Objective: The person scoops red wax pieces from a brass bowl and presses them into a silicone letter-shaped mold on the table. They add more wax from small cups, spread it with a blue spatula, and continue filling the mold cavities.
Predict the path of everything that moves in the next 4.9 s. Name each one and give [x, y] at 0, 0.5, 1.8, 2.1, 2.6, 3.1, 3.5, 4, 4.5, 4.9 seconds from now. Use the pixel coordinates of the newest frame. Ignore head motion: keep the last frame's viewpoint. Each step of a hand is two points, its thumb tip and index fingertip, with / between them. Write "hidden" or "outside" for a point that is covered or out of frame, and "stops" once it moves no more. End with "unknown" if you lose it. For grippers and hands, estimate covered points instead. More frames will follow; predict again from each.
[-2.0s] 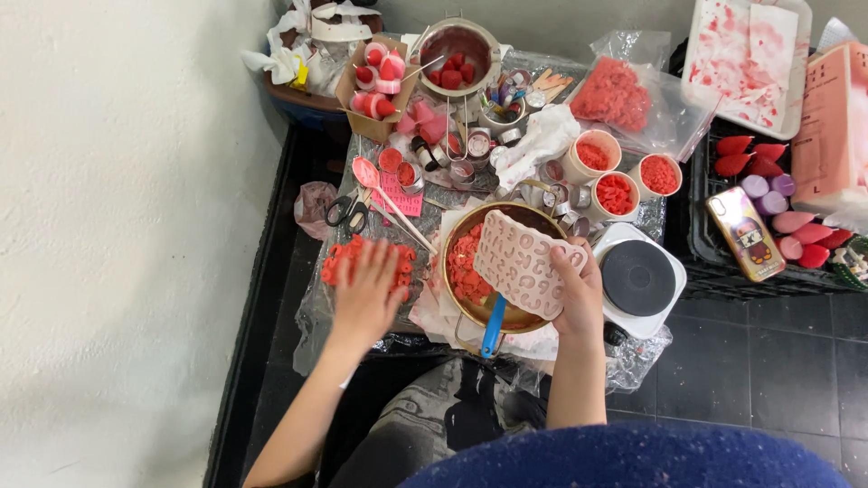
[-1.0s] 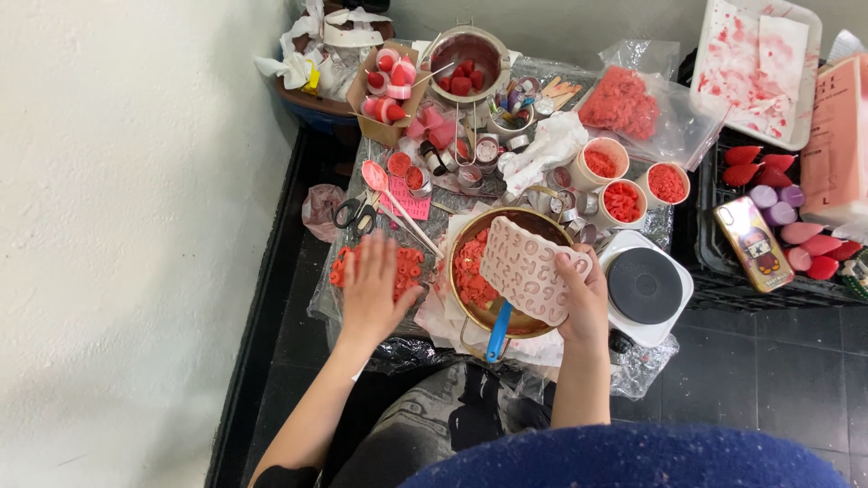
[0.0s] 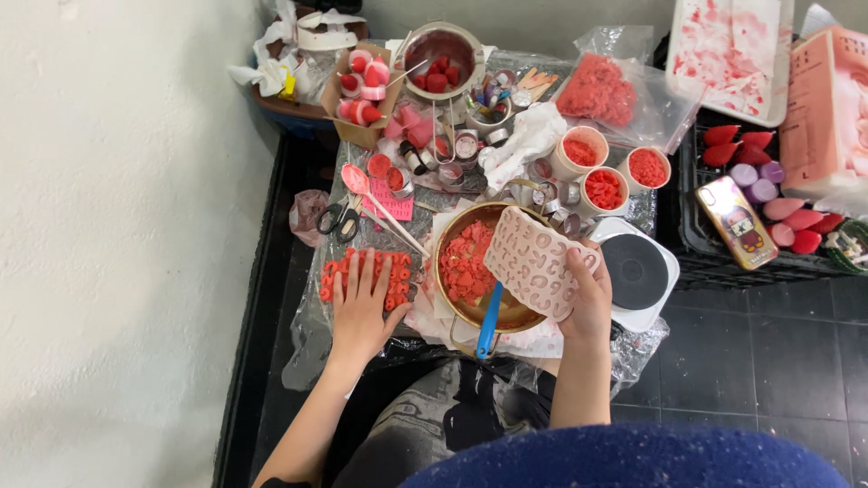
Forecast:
pale pink silicone letter mold: [536, 263] [546, 275] [399, 248] [404, 241] [500, 277] [516, 278] [493, 263] stops
brass bowl with handles: [494, 268] [494, 268] [504, 265] [540, 258] [637, 272] [645, 284] [669, 286] [705, 278] stops
left hand: [410, 306]/[386, 257] [409, 296]/[404, 259] [381, 265]/[375, 241] [384, 261]/[386, 235] [471, 288]/[462, 274] [512, 293]/[510, 252] [588, 310]/[602, 250] [582, 330]/[591, 288] [576, 322]/[590, 295] [580, 308]/[585, 260]
right hand: [575, 251]/[575, 243] [589, 263]/[591, 257] [544, 310]/[555, 287] [584, 310]/[579, 286] [689, 325]/[678, 307] [714, 350]/[716, 342] [654, 363]/[651, 340] [715, 366]/[720, 364] [612, 336]/[610, 333] [611, 336]/[608, 331]

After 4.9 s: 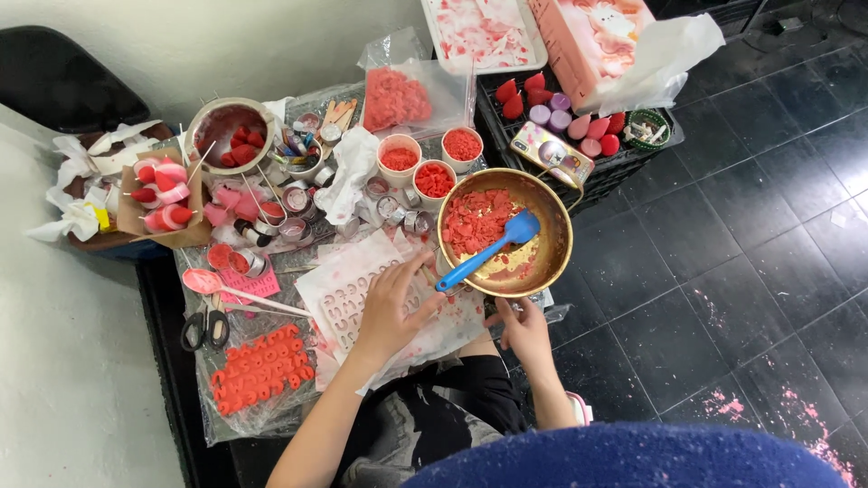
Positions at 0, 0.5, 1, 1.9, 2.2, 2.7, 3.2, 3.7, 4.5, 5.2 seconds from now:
brass bowl with handles: [505, 233] [505, 233] [505, 233] [488, 230] [486, 230] [482, 232] [486, 232] [499, 220] stops
blue spatula: [490, 249] [490, 249] [468, 246] [554, 232] [518, 252] [558, 250] [522, 247] [526, 257] [533, 261] [542, 248]
paper cup of red wax: [461, 146] [461, 146] [461, 146] [461, 146] [461, 146] [461, 146] [461, 146] [461, 146] [464, 148] [496, 166]
left hand: [443, 299]/[427, 255] [431, 286]/[414, 236] [430, 269]/[415, 231] [430, 272]/[407, 246] [438, 290]/[404, 253] [437, 292]/[403, 258] [429, 278]/[404, 248] [431, 218]/[418, 180] [467, 177]/[449, 100] [493, 205]/[475, 105]
right hand: [499, 300]/[498, 296] [512, 302]/[497, 305] [462, 268]/[443, 248] [562, 229]/[564, 233] [520, 261]/[532, 265] [565, 248]/[570, 256] [528, 252]/[533, 259] [526, 272]/[533, 272] [535, 274]/[535, 277] [544, 248]/[544, 235]

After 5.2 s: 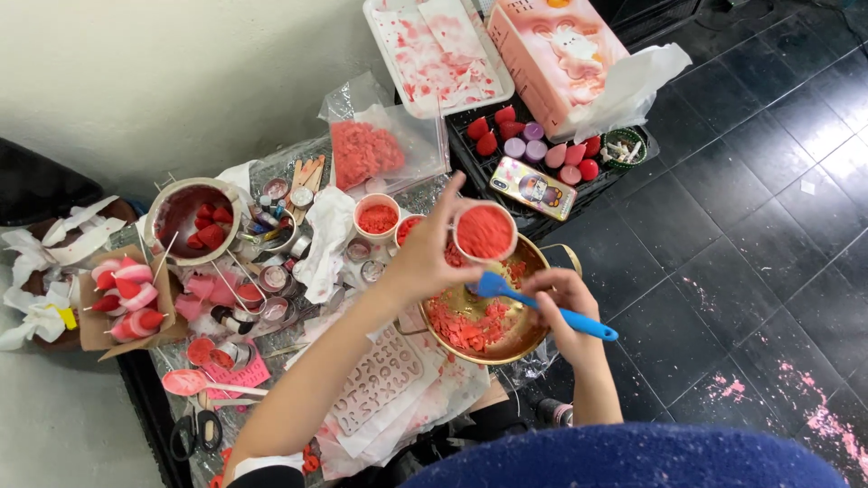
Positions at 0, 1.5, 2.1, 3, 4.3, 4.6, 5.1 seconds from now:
blue spatula: [540, 305] [545, 313] [543, 312] [555, 308] [577, 307] [561, 313] [567, 297]
paper cup of red wax: [483, 232] [518, 276] [489, 263] [481, 253] [476, 255] stops
left hand: [485, 268]/[453, 171] [485, 301]/[465, 273] [493, 301]/[490, 237] [470, 283]/[486, 232] [465, 284]/[480, 236] [457, 277]/[483, 235] [452, 273]/[479, 240]
right hand: [540, 296]/[538, 282] [519, 310]/[527, 259] [521, 309]/[522, 292] [558, 308]/[556, 303] [608, 299]/[585, 311] [584, 302]/[566, 318] [596, 288]/[573, 301]

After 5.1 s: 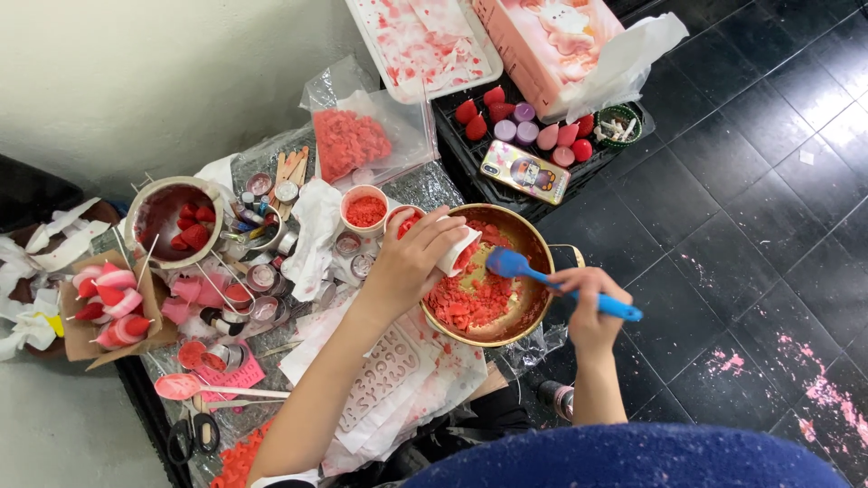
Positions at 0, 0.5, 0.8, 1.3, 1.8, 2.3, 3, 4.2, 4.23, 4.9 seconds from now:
blue spatula: [559, 283] [530, 292] [549, 285] [536, 305] [539, 279] [546, 296] [561, 292] [523, 296] [528, 302] [538, 302]
left hand: [439, 266]/[465, 231] [439, 265]/[459, 226] [441, 265]/[458, 225] [441, 269]/[454, 225] [443, 275]/[443, 219] [423, 265]/[446, 230] [436, 262]/[458, 235] [439, 260]/[462, 226] [439, 261]/[462, 227] [443, 258]/[471, 225]
right hand: [588, 273]/[564, 287] [540, 292]/[533, 298] [568, 280]/[554, 295] [560, 290]/[546, 309] [556, 271]/[544, 286] [576, 275]/[555, 299] [606, 276]/[573, 298] [543, 282]/[529, 305] [556, 279]/[539, 304] [569, 280]/[548, 305]

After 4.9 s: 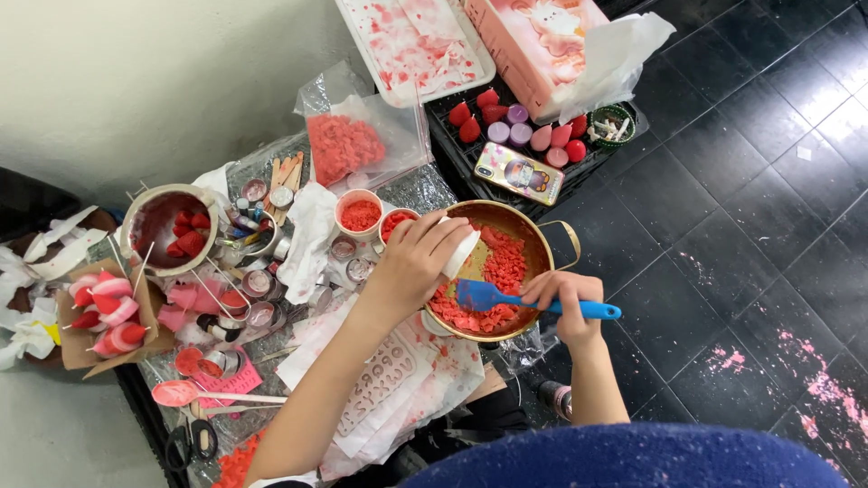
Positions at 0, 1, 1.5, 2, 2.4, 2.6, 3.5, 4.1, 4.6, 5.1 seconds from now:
blue spatula: [533, 302] [554, 298] [553, 300] [557, 302] [574, 290] [549, 290] [550, 298] [569, 309] [546, 285] [522, 313]
paper cup of red wax: [456, 248] [455, 248] [459, 245] [456, 244] [439, 237] [425, 232] [403, 178] [416, 197] stops
left hand: [438, 261]/[465, 227] [438, 258]/[469, 235] [446, 255]/[471, 224] [440, 253]/[466, 224] [451, 266]/[432, 212] [440, 262]/[423, 214] [412, 192]/[387, 159] [418, 216]/[398, 179] [426, 309]/[411, 256] [430, 289]/[428, 263]
right hand: [564, 280]/[543, 305] [592, 280]/[565, 303] [592, 283]/[566, 306] [599, 289]/[567, 308] [608, 283]/[582, 298] [571, 287]/[556, 302] [581, 293]/[562, 307] [607, 293]/[579, 309] [572, 278]/[548, 283] [543, 303]/[531, 314]

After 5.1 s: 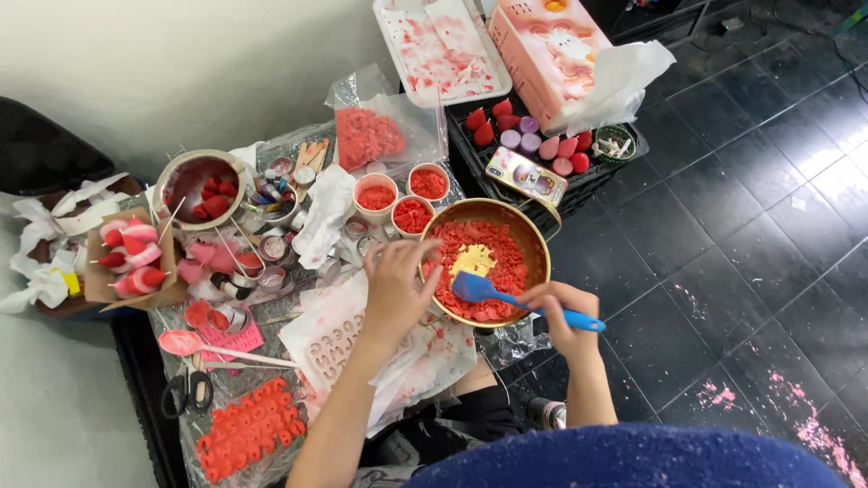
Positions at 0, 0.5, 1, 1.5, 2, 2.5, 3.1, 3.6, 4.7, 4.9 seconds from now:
blue spatula: [523, 302] [546, 297] [515, 295] [515, 294] [511, 294] [510, 295] [509, 296] [510, 298] [545, 269] [508, 282]
left hand: [438, 269]/[439, 243] [436, 285]/[432, 269] [427, 234]/[430, 221] [428, 225]/[417, 228] [436, 220]/[437, 204] [451, 213]/[447, 198] [445, 211]/[435, 211] [443, 210]/[436, 210] [424, 273]/[416, 229] [422, 265]/[412, 218]
right hand: [545, 294]/[532, 305] [573, 282]/[554, 299] [546, 282]/[527, 299] [546, 284]/[528, 299] [538, 285]/[521, 300] [538, 285]/[520, 300] [535, 287]/[518, 301] [538, 287]/[520, 304] [564, 259]/[549, 262] [521, 272]/[516, 282]

